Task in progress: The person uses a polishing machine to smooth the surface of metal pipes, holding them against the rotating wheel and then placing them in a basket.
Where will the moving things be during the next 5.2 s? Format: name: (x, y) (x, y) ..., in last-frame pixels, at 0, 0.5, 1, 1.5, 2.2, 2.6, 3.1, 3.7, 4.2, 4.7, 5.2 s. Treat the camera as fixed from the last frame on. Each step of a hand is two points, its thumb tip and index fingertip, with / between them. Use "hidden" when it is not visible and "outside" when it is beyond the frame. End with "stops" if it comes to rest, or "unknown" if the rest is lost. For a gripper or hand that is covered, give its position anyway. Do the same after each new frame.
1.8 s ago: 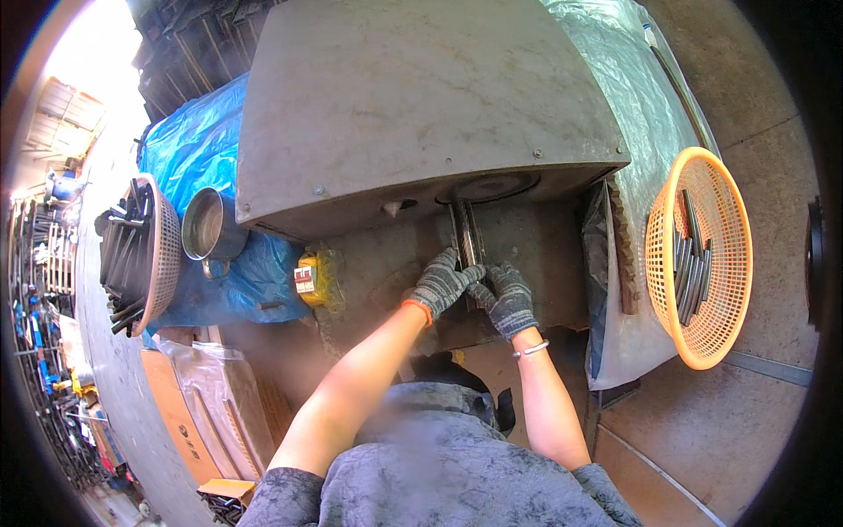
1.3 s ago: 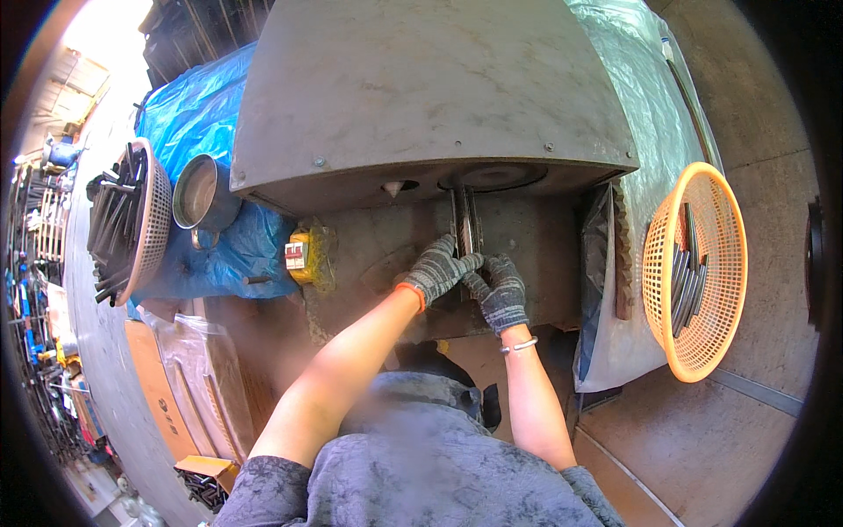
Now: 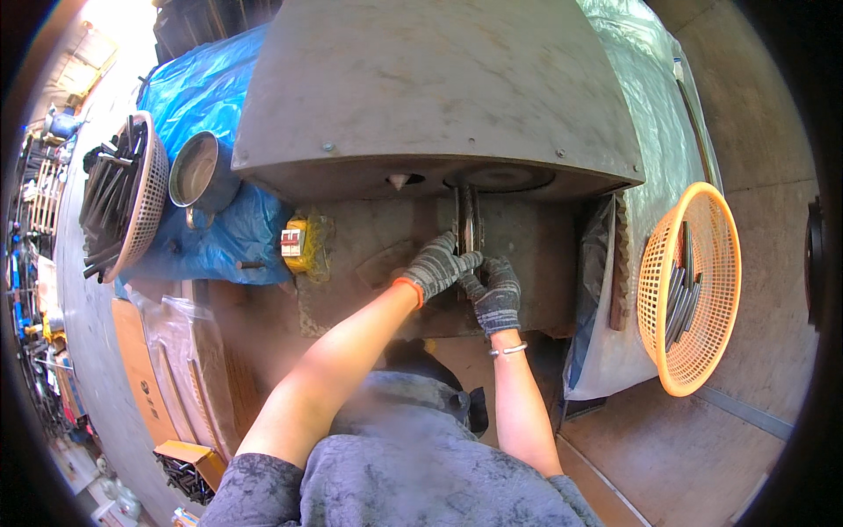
short metal pipe: (469, 228) (467, 227) (467, 227) (467, 226) (466, 226) (466, 228) (427, 235) (407, 224) (434, 244) (499, 213) (496, 213)
left hand: (481, 257)/(459, 243) (478, 257)/(463, 245) (480, 256)/(459, 243) (478, 254)/(460, 244) (478, 253)/(457, 244) (476, 243)/(456, 233) (437, 242)/(415, 228) (416, 234)/(408, 228) (438, 254)/(419, 241) (502, 216)/(507, 218) (507, 213)/(508, 216)
right hand: (460, 277)/(476, 262) (462, 276)/(473, 265) (462, 273)/(476, 263) (464, 277)/(472, 267) (461, 277)/(477, 267) (463, 282)/(483, 251) (427, 275)/(429, 267) (406, 260)/(408, 258) (432, 277)/(436, 262) (493, 236)/(491, 227) (494, 231)/(483, 229)

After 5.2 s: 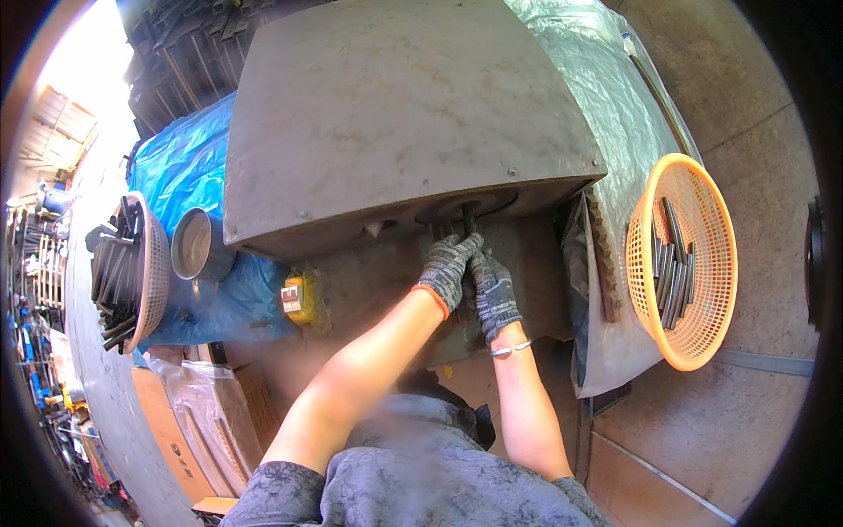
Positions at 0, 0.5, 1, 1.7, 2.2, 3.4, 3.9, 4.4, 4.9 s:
short metal pipe: (472, 237) (435, 286) (181, 238) (193, 233) (356, 252) (446, 257) stops
left hand: (481, 235)/(482, 237) (421, 302)/(419, 276) (262, 344)/(229, 327) (258, 359)/(239, 345) (339, 348)/(327, 323) (463, 280)/(441, 270) stops
right hand: (473, 255)/(464, 254) (453, 284)/(462, 253) (189, 234)/(181, 220) (193, 231)/(194, 219) (393, 285)/(400, 269) (456, 304)/(464, 291) (455, 302)/(470, 286) (452, 300)/(465, 291) (451, 299)/(464, 290)

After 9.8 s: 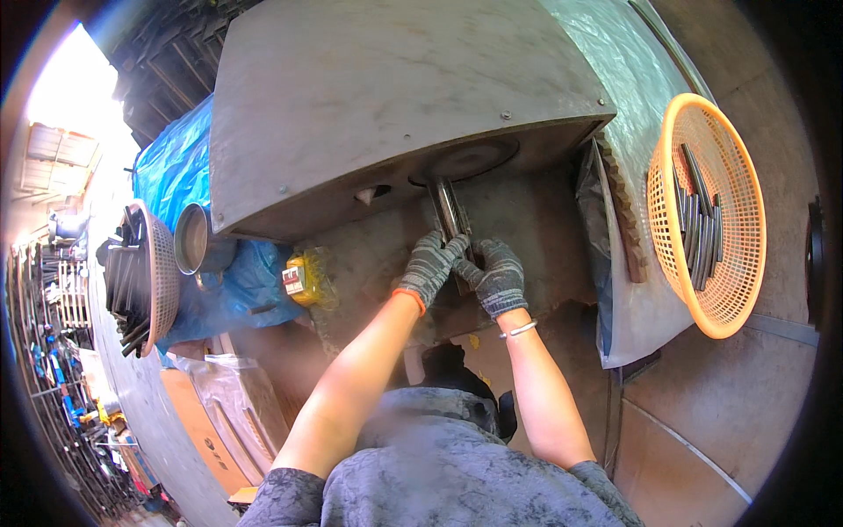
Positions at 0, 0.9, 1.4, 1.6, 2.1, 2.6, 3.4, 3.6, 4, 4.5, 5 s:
right hand: (458, 262)/(470, 249) (461, 268)/(472, 251) (465, 269)/(475, 252) (467, 268)/(477, 254) (476, 267)/(475, 256) (472, 275)/(467, 267) (470, 273)/(465, 265) (471, 270)/(468, 262) (470, 271)/(471, 257) (464, 259)/(481, 255) (460, 261)/(470, 256)

